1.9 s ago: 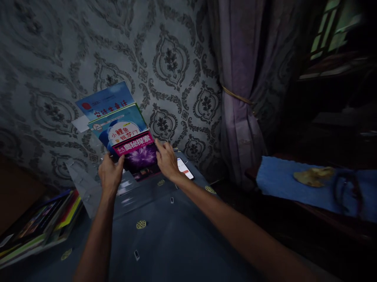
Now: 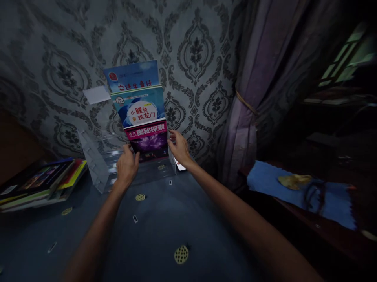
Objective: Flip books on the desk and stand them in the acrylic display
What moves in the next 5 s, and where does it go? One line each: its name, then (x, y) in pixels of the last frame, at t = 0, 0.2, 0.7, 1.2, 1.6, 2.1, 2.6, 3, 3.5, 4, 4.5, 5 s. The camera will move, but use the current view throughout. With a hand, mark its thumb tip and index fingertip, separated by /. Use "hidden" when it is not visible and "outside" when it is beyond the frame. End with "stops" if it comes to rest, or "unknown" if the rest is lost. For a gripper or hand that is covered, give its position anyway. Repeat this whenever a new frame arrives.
dark blue book with tank cover: (35, 179) (35, 179) (35, 179) (35, 179) (35, 179) (35, 179) (44, 178) (44, 177) (54, 192) (101, 236) (110, 236) (159, 229)
left hand: (138, 153)/(132, 147) (137, 149)/(135, 148) (136, 145)/(134, 148) (136, 146)/(135, 147) (135, 148)/(136, 150) (135, 148)/(136, 150) (81, 172)/(80, 169) (55, 183)/(49, 185) (56, 206)/(56, 198) (92, 281)/(98, 258) (93, 265)/(85, 242) (140, 254)/(133, 214)
right hand: (169, 141)/(167, 131) (170, 140)/(166, 131) (168, 141)/(165, 133) (169, 142)/(165, 137) (171, 145)/(169, 141) unknown

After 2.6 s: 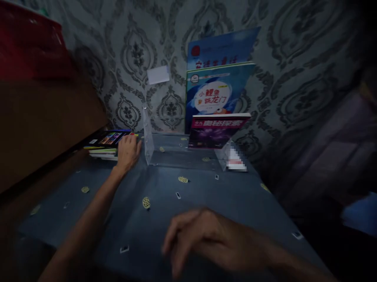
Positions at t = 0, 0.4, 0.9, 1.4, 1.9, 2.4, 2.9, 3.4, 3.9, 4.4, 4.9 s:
dark blue book with tank cover: (111, 139) (108, 139) (113, 152) (142, 197) (151, 201) (198, 214) (200, 217) (198, 214) (197, 211) stops
left hand: (141, 142)/(138, 139) (121, 145)/(115, 145) (122, 162)/(120, 157) (143, 226)/(146, 212) (142, 215)/(136, 196) (184, 226)/(181, 192) (188, 208)/(186, 181) (188, 205)/(186, 185) (209, 196)/(212, 184) (216, 231)/(228, 226) (222, 248)/(234, 242)

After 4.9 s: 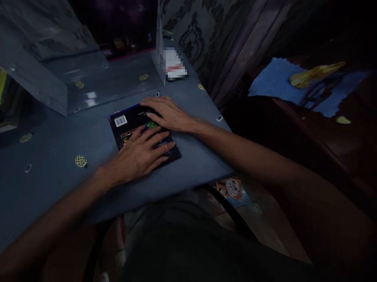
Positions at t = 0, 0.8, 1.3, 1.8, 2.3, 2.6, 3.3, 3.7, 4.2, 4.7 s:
dark blue book with tank cover: (144, 137) (142, 139) (144, 141) (149, 141) (149, 139) (146, 139) (144, 137) (142, 139) (142, 143) (141, 145)
left hand: (166, 157)/(176, 147) (154, 178)/(163, 157) (117, 135)/(119, 122) (118, 130)/(121, 119) (129, 124)/(132, 115) (145, 115)/(150, 108) (147, 117)/(155, 109) (149, 121)/(156, 112) (158, 176)/(175, 166) (124, 191)/(136, 174)
right hand: (146, 114)/(137, 104) (159, 143)/(146, 133) (133, 142)/(123, 130) (125, 133)/(121, 118) (147, 117)/(142, 107) (153, 120)/(145, 108) (177, 155)/(160, 143) (186, 171)/(167, 158) (189, 168)/(171, 160) (185, 167)/(170, 158)

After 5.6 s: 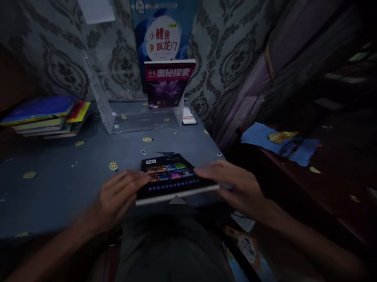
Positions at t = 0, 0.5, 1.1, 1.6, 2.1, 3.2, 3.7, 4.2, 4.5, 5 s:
dark blue book with tank cover: (171, 176) (159, 135) (165, 157) (166, 158) (167, 156) (166, 153) (166, 155) (166, 153) (164, 154) (162, 154)
left hand: (138, 190)/(153, 180) (145, 129)/(142, 127) (146, 146)/(146, 142) (147, 143)/(150, 139) (148, 143)/(152, 138) (179, 172)/(191, 172) (159, 181)/(174, 179) (151, 182)/(163, 177) (153, 172)/(160, 168) (151, 153)/(150, 140)
right hand: (205, 179)/(193, 172) (174, 136)/(174, 137) (177, 150)/(174, 146) (153, 154)/(149, 145) (173, 136)/(167, 134) (174, 136)/(167, 133) (171, 146)/(165, 140) (169, 189)/(164, 164) (178, 172)/(173, 155) (167, 154)/(166, 142)

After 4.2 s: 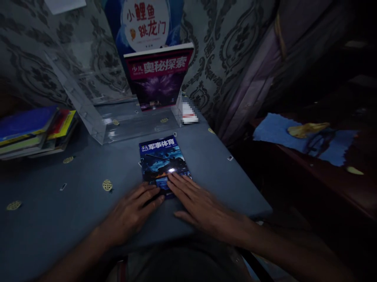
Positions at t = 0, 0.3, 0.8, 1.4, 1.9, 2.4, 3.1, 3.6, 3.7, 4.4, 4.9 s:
dark blue book with tank cover: (165, 166) (163, 166) (162, 166) (160, 163) (151, 159) (153, 162) (159, 159) (162, 162) (162, 161) (154, 171) (157, 168)
left hand: (150, 206)/(165, 197) (152, 193)/(159, 185) (149, 165)/(146, 149) (149, 161)/(146, 149) (158, 145)/(154, 151) (159, 147)/(160, 154) (147, 149)/(142, 141) (145, 146)/(145, 147) (146, 146)/(146, 148) (147, 153)/(145, 148) (169, 168)/(162, 173)
right hand: (173, 211)/(164, 181) (181, 187)/(174, 165) (167, 165)/(164, 150) (173, 144)/(171, 147) (157, 146)/(152, 138) (160, 149)/(154, 139) (165, 146)/(159, 147) (172, 136)/(161, 147) (171, 137)/(162, 147) (171, 140)/(172, 146) (170, 137)/(171, 146)

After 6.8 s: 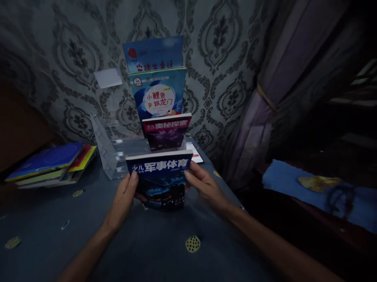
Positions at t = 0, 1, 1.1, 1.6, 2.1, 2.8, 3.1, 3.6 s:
dark blue book with tank cover: (161, 181) (166, 167) (167, 159) (165, 117) (163, 113) (163, 130) stops
left hand: (140, 171)/(147, 174) (152, 160)/(151, 158) (154, 151)/(153, 149) (152, 113)/(149, 112) (153, 110)/(150, 109) (146, 126)/(145, 131) (147, 131)/(146, 134) (148, 132)/(148, 135)
right hand: (180, 171)/(173, 167) (182, 166)/(177, 162) (184, 157)/(179, 154) (183, 117)/(179, 115) (180, 114)/(177, 111) (181, 131)/(180, 126) (183, 130)/(180, 120) (183, 128)/(179, 122)

